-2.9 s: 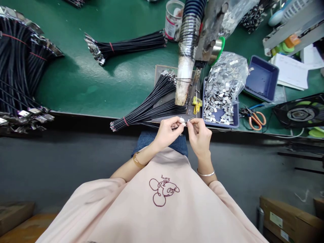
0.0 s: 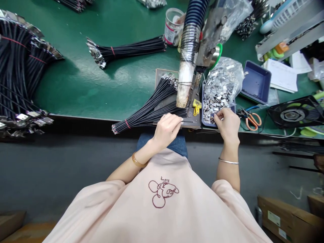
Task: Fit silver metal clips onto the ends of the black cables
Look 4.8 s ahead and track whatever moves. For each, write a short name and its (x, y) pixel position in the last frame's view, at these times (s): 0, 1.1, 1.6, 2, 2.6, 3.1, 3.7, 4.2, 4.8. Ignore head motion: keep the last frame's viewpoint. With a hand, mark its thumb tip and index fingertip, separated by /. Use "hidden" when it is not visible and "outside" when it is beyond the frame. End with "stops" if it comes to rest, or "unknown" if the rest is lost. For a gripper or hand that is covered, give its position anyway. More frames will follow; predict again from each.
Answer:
silver metal clip: (215, 116) (190, 121) (191, 121) (190, 124) (187, 120) (188, 115) (188, 116) stops
thin solder wire: hidden hidden hidden hidden (189, 124) hidden hidden (202, 115) (191, 122)
left hand: (182, 123)/(184, 124) (189, 126)/(188, 126) (190, 127)/(186, 129) (188, 127)/(184, 128) (188, 121)/(186, 124) (187, 117)/(187, 120) (186, 119)/(187, 120) stops
right hand: (217, 116)/(218, 118) (192, 125)/(191, 126) (200, 125)/(195, 125) (191, 129)/(192, 129) (189, 127)/(189, 128) (190, 121)/(189, 122) (190, 120)/(189, 122) (208, 123)/(210, 118) (191, 123)/(191, 126)

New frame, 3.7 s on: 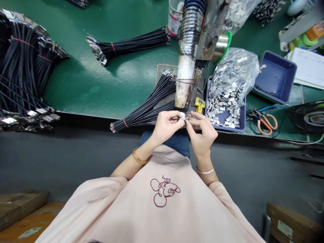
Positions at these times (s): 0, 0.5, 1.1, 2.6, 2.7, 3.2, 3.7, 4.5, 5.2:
silver metal clip: (188, 117) (189, 120) (188, 119) (185, 124) (186, 125) (188, 121) (188, 117) (193, 133) hidden
thin solder wire: hidden (203, 116) (191, 123) (191, 123) (191, 122) (200, 119) (190, 120) (228, 118) hidden
left hand: (185, 120)/(187, 121) (186, 123)/(186, 126) (186, 122)/(185, 124) (184, 131)/(187, 130) (186, 131)/(187, 129) (186, 122)/(184, 126) (187, 118)/(185, 121) (187, 134)/(189, 135) (179, 119)/(179, 121)
right hand: (189, 121)/(188, 124) (209, 125)/(212, 120) (191, 125)/(191, 128) (188, 128)/(187, 128) (189, 127)/(189, 128) (204, 124)/(206, 123) (191, 123)/(191, 125) (243, 128)/(247, 126) (223, 116)/(224, 119)

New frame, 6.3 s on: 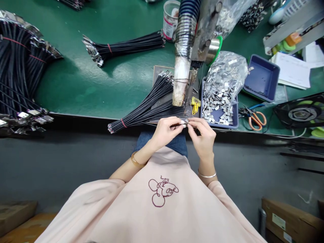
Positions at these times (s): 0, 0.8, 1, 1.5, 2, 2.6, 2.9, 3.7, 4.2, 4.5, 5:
silver metal clip: (186, 122) (186, 120) (184, 118) (185, 115) (185, 115) (185, 116) (185, 117) (189, 122) (186, 123) stops
thin solder wire: hidden hidden hidden hidden hidden hidden hidden (194, 110) (192, 118) stops
left hand: (185, 126)/(185, 127) (184, 121)/(182, 124) (183, 119)/(179, 125) (182, 118)/(182, 120) (182, 118)/(182, 121) (183, 119)/(182, 121) (182, 119)/(183, 120) (183, 126)/(186, 126) (184, 125)/(182, 130) (185, 124)/(183, 125) (185, 126)/(182, 129)
right hand: (189, 125)/(186, 125) (193, 126)/(191, 126) (188, 126)/(187, 127) (188, 123)/(187, 123) (186, 122)/(186, 124) (187, 121)/(186, 122) (186, 122)/(185, 123) (194, 117)/(196, 120) (190, 122)/(188, 124) stops

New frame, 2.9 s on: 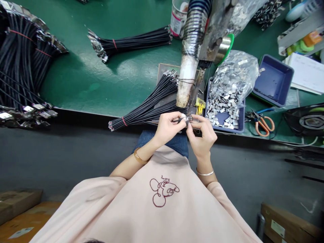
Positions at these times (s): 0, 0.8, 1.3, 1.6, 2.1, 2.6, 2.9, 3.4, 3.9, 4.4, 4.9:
silver metal clip: (189, 119) (192, 125) (189, 125) (187, 124) (188, 126) (188, 124) (188, 126) (188, 123) (188, 116) stops
thin solder wire: hidden (199, 112) (195, 121) (192, 120) (193, 122) (193, 122) (192, 122) (200, 116) (190, 120) stops
left hand: (185, 120)/(186, 122) (185, 128)/(189, 128) (187, 127)/(184, 132) (188, 126)/(186, 127) (188, 128)/(185, 131) (187, 127)/(186, 127) (187, 129)/(186, 131) (187, 125)/(185, 127) (189, 119)/(185, 122) stops
right hand: (189, 124)/(188, 125) (198, 120)/(199, 123) (193, 125)/(191, 126) (194, 123)/(193, 124) (192, 125)/(191, 126) (192, 125)/(191, 126) (191, 124)/(191, 126) (200, 125)/(199, 122) (191, 123)/(191, 125) (191, 127)/(191, 130) (192, 126)/(192, 129)

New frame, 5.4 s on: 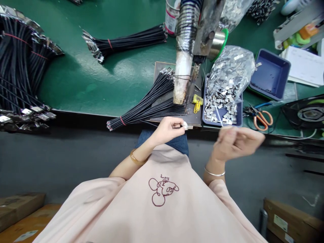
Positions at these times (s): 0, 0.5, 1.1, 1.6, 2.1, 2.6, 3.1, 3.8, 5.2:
silver metal clip: hidden hidden (216, 113) (220, 111) (186, 119) (186, 120) (185, 120) (185, 115) (186, 114)
left hand: (185, 129)/(185, 133) (177, 115)/(179, 114) (180, 126)/(185, 125) (184, 121)/(182, 128) (185, 122)/(184, 124) (185, 124)/(183, 129) (185, 122)/(184, 124) (184, 118)/(184, 119) (183, 116)/(185, 117)
right hand: (210, 126)/(212, 124) (220, 111)/(221, 112) (217, 113)/(220, 115) (220, 112)/(220, 115) (188, 121)/(187, 121) (189, 124)/(187, 125) (194, 125)/(192, 126) (189, 123)/(187, 123) (188, 119)/(186, 118)

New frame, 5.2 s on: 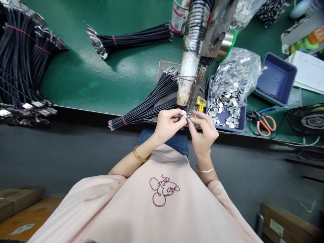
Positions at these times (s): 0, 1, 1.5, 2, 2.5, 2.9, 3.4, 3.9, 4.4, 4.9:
silver metal clip: (189, 115) (189, 119) (189, 128) (186, 124) (190, 120) (189, 115) (188, 116) (191, 129) hidden hidden
silver metal clip: hidden hidden hidden hidden hidden hidden hidden hidden (219, 111) (200, 124)
thin solder wire: hidden hidden (192, 117) (190, 122) (196, 119) (191, 118) (189, 122) (226, 115) hidden hidden
left hand: (185, 118)/(187, 119) (186, 121)/(186, 124) (184, 131)/(185, 134) (186, 128)/(185, 132) (187, 121)/(186, 125) (188, 118)/(186, 120) (188, 118)/(185, 121) (187, 131)/(186, 134) (179, 113)/(180, 116) (185, 126)/(186, 129)
right hand: (191, 121)/(189, 120) (191, 124)/(190, 125) (191, 122)/(194, 124) (188, 126)/(188, 127) (198, 124)/(198, 122) (191, 121)/(190, 123) (190, 126)/(189, 129) (240, 134)/(243, 131) (220, 109)/(221, 112) (206, 123)/(210, 127)

